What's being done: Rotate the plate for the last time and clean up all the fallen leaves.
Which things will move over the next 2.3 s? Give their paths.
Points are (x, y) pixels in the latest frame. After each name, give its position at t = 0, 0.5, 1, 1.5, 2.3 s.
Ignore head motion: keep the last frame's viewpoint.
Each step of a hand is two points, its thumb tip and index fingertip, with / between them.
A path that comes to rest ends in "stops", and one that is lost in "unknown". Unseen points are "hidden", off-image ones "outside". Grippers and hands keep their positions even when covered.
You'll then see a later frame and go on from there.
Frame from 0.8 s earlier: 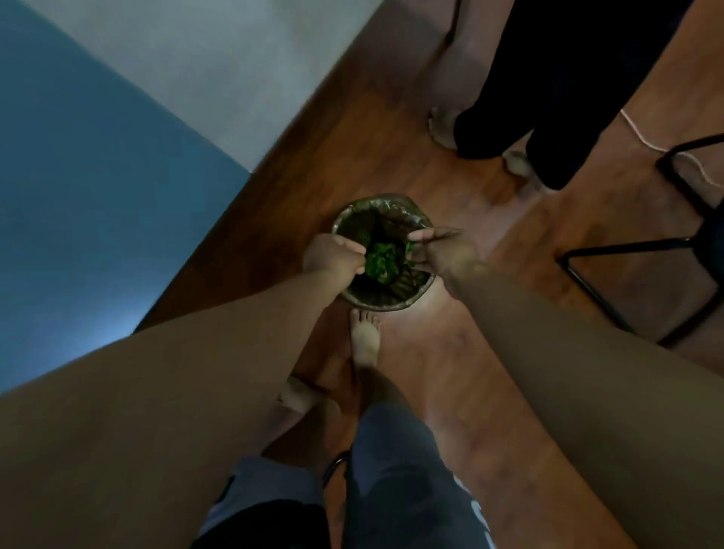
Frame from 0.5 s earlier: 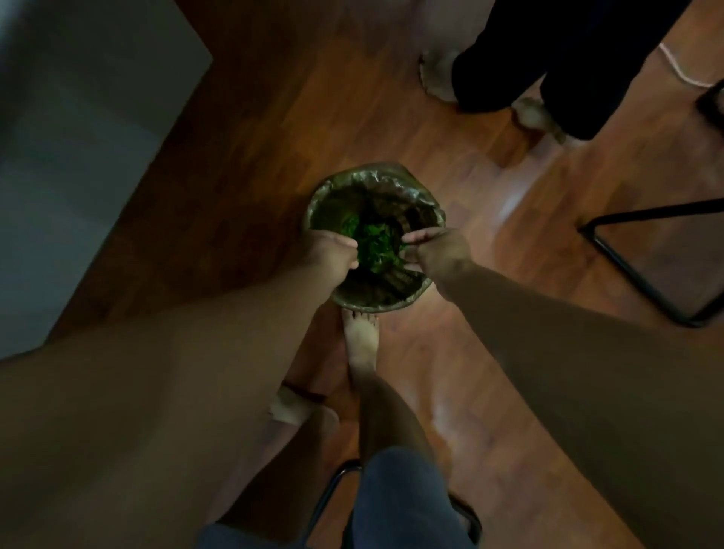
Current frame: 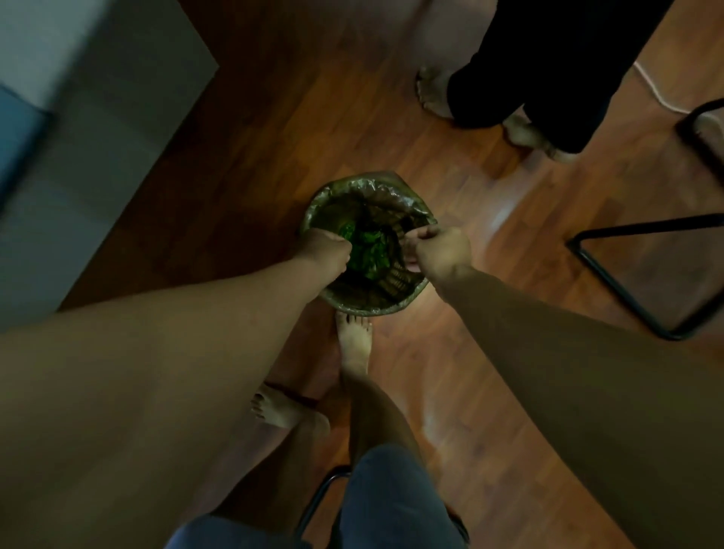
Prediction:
left hand: (347, 243)/(355, 249) (173, 277)/(209, 329) unknown
right hand: (409, 245)/(403, 250) (334, 189)/(373, 178) unknown

